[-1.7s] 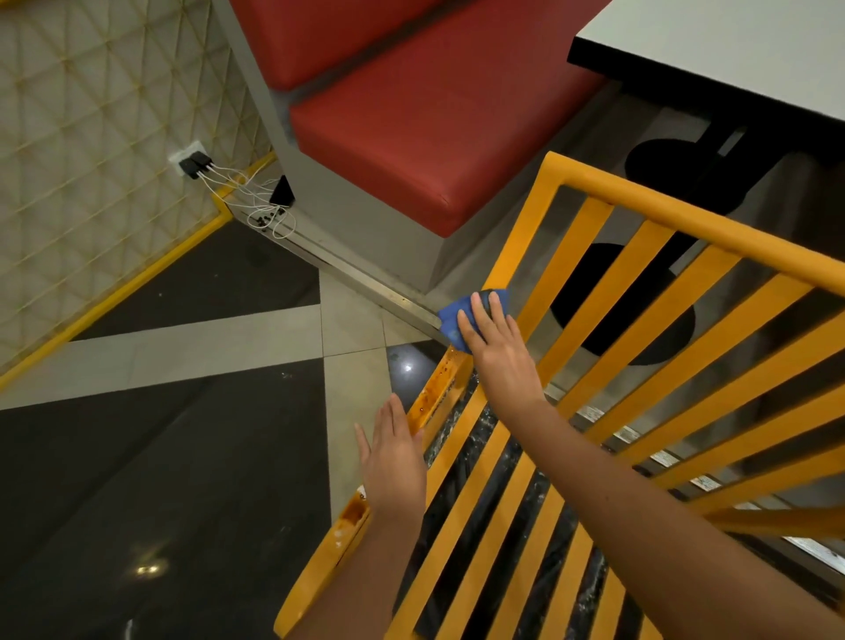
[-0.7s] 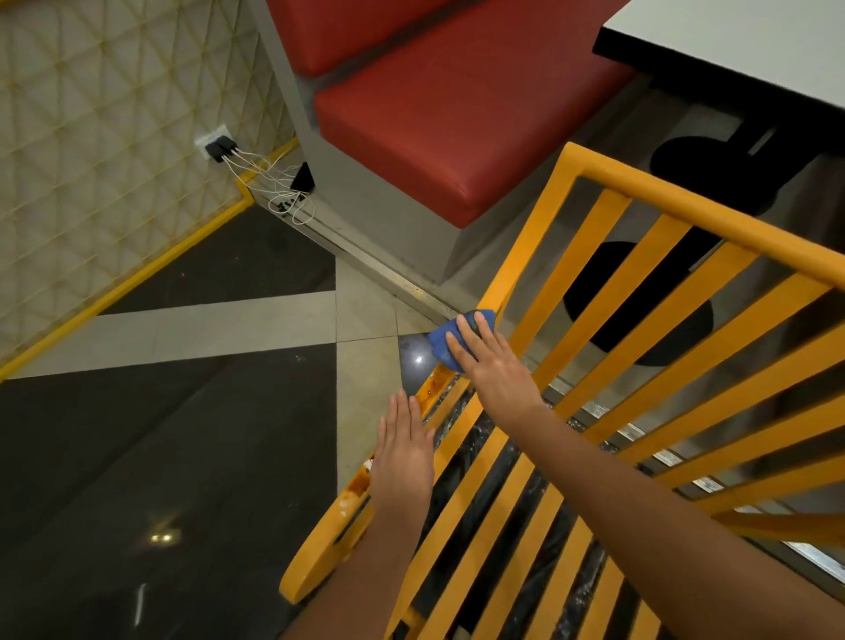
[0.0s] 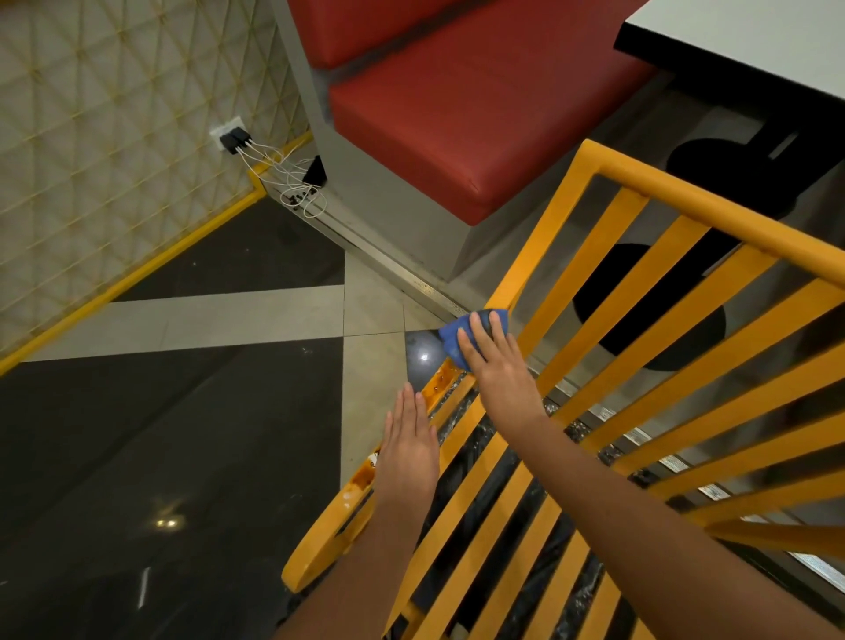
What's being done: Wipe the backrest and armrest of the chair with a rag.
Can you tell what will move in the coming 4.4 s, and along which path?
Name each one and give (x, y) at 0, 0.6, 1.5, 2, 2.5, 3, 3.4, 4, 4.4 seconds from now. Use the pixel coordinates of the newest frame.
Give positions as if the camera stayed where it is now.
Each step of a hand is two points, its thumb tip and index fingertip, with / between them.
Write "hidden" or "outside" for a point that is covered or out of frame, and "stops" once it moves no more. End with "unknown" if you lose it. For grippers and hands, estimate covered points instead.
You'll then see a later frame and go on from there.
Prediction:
blue rag: (471, 337) (455, 350) (480, 320) (465, 342) (454, 356) (446, 365) (456, 374) (453, 364) (447, 374)
left hand: (433, 435)/(415, 396) (430, 430)/(417, 409) (435, 428)/(421, 416) (431, 433)/(418, 416) (425, 429)/(412, 413) (424, 438)/(409, 393) (451, 400)/(443, 342) (465, 375)/(449, 333) (447, 398)/(452, 343)
right hand: (489, 374)/(463, 320) (481, 373)/(446, 328) (499, 362)/(472, 312) (486, 398)/(458, 340) (478, 409)/(446, 352) (460, 408)/(438, 353) (462, 399)/(465, 310) (508, 337)/(476, 299) (519, 340)/(478, 298)

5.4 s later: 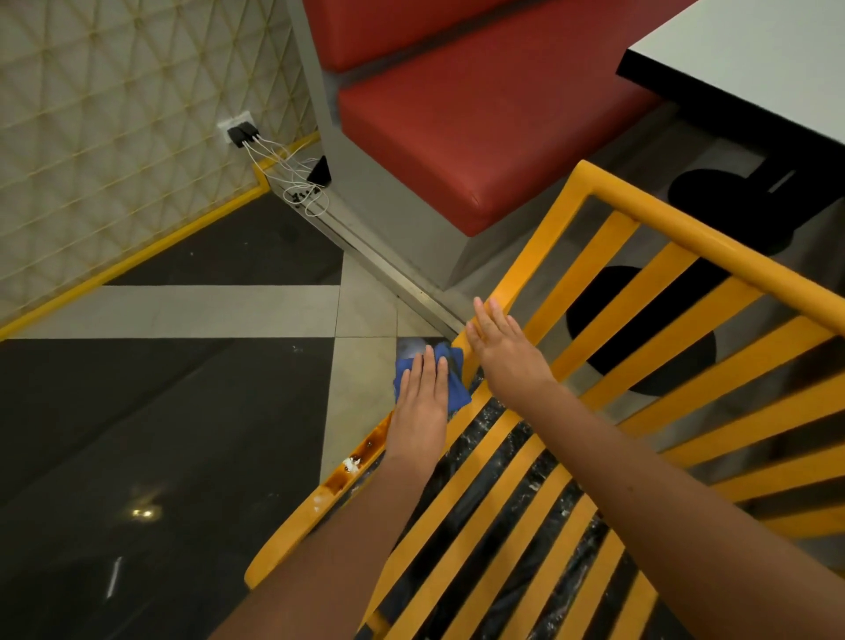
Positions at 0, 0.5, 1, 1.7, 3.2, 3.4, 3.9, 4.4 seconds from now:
blue rag: (432, 377) (425, 388) (423, 390) (421, 389) (462, 335) (451, 357) (444, 364) (447, 357)
left hand: (426, 400)/(438, 344) (422, 408)/(432, 356) (419, 409)/(431, 354) (423, 407)/(418, 354) (465, 352)/(455, 304) (453, 377)/(444, 328) (447, 381)/(437, 334) (451, 378)/(441, 326)
right hand: (493, 351)/(468, 307) (492, 352)/(467, 306) (494, 355)/(468, 308) (521, 330)/(500, 283) (501, 310)/(513, 263) (498, 308)/(513, 263) (495, 312)/(512, 265) (481, 345)/(479, 299)

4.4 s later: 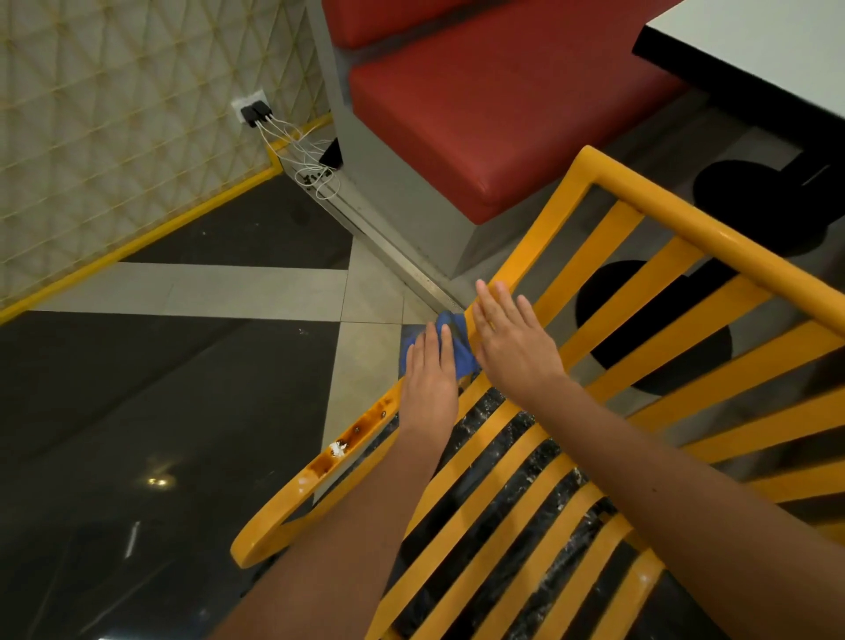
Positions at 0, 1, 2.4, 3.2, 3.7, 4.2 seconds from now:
blue rag: (440, 347) (416, 371) (396, 387) (381, 408) (380, 411) (387, 405)
left hand: (443, 368)/(434, 316) (424, 387)/(411, 335) (401, 404)/(394, 347) (382, 431)/(384, 371) (384, 430)/(386, 377) (390, 424)/(389, 369)
right hand: (473, 337)/(474, 290) (460, 356)/(454, 314) (461, 356)/(436, 314) (457, 379)/(429, 333) (470, 375)/(439, 327) (477, 374)/(448, 322)

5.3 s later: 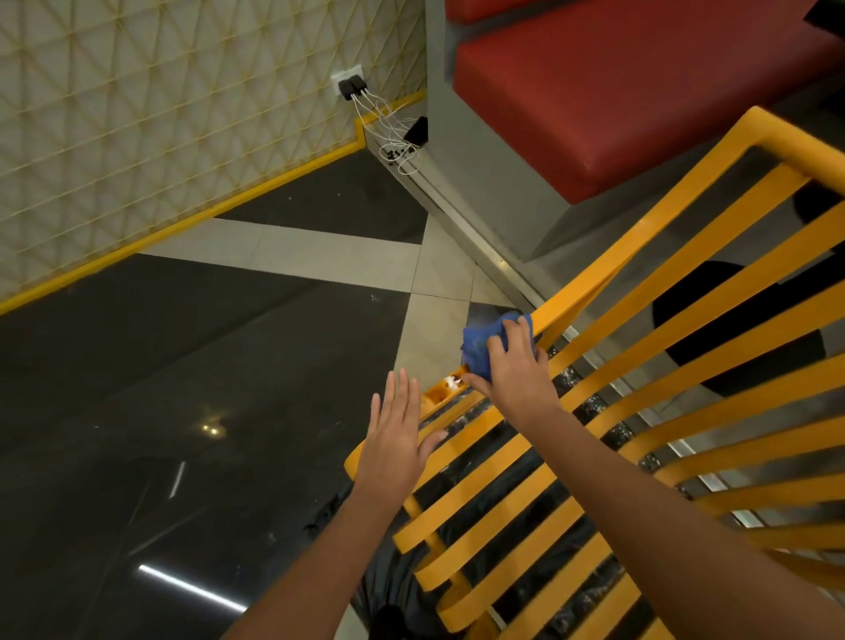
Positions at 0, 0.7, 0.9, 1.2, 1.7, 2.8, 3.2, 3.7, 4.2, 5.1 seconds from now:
blue rag: (494, 346) (491, 339) (478, 351) (499, 334) (476, 350) (432, 389) (438, 394) (446, 384) (448, 387) (447, 391)
left hand: (447, 424)/(415, 377) (407, 425)/(397, 389) (408, 427)/(398, 391) (407, 428)/(400, 393) (399, 431)/(389, 387) (389, 439)/(376, 394) (385, 440)/(375, 393) (386, 441)/(376, 394) (391, 438)/(377, 392) (395, 439)/(368, 396)
right hand: (467, 368)/(490, 337) (492, 372)/(485, 322) (481, 385)/(470, 331) (499, 369)/(493, 317) (461, 371)/(467, 336) (457, 420)/(436, 359) (455, 425)/(423, 361) (463, 411)/(442, 353) (465, 417)/(445, 358) (462, 420)/(443, 362)

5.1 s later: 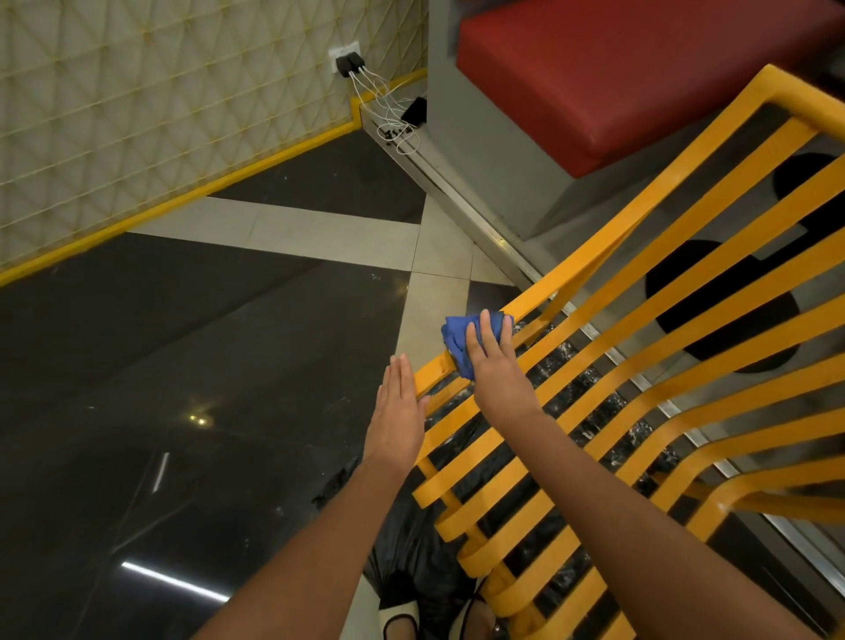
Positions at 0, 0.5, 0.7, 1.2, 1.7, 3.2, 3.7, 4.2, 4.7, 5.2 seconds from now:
blue rag: (475, 342) (488, 330) (454, 359) (487, 328) (482, 331) (525, 298) (454, 359) (455, 359) (445, 367) (439, 369)
left hand: (426, 388)/(398, 349) (416, 392)/(397, 351) (418, 394)/(399, 352) (412, 396)/(395, 356) (409, 397)/(395, 356) (420, 386)/(398, 353) (446, 398)/(428, 335) (447, 378)/(469, 333) (426, 383)/(462, 341) (426, 396)/(457, 344)
right hand: (490, 369)/(471, 314) (504, 364)/(486, 305) (464, 383)/(451, 328) (501, 355)/(485, 299) (510, 359)/(481, 302) (547, 325)/(522, 271) (453, 393)/(454, 321) (516, 363)/(484, 310) (517, 367)/(483, 313) (540, 352)/(512, 295)

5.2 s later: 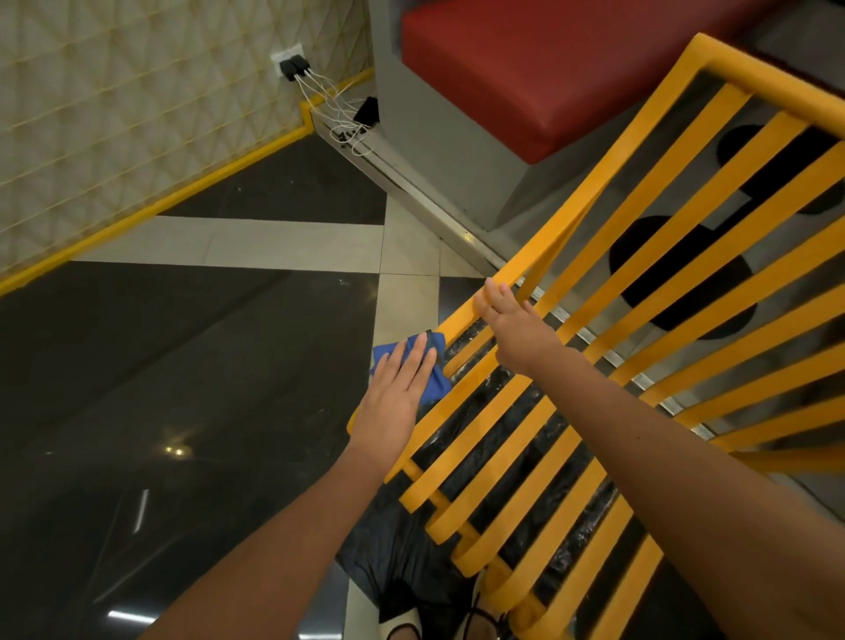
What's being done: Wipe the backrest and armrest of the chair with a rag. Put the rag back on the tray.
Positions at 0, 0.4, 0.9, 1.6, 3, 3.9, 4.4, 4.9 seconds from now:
blue rag: (411, 368) (420, 362) (448, 326) (480, 299) (408, 374) (467, 358) (801, 364) outside
left hand: (401, 397)/(427, 340) (405, 403)/(426, 341) (453, 350)/(448, 294) (471, 324)/(489, 268) (403, 366)/(402, 352) (454, 328)/(455, 296) (796, 341)/(733, 296) outside
right hand: (511, 339)/(477, 284) (530, 314)/(498, 260) (530, 314)/(498, 260) (550, 316)/(520, 261) (421, 378)/(437, 349) (480, 340)/(516, 297) outside outside

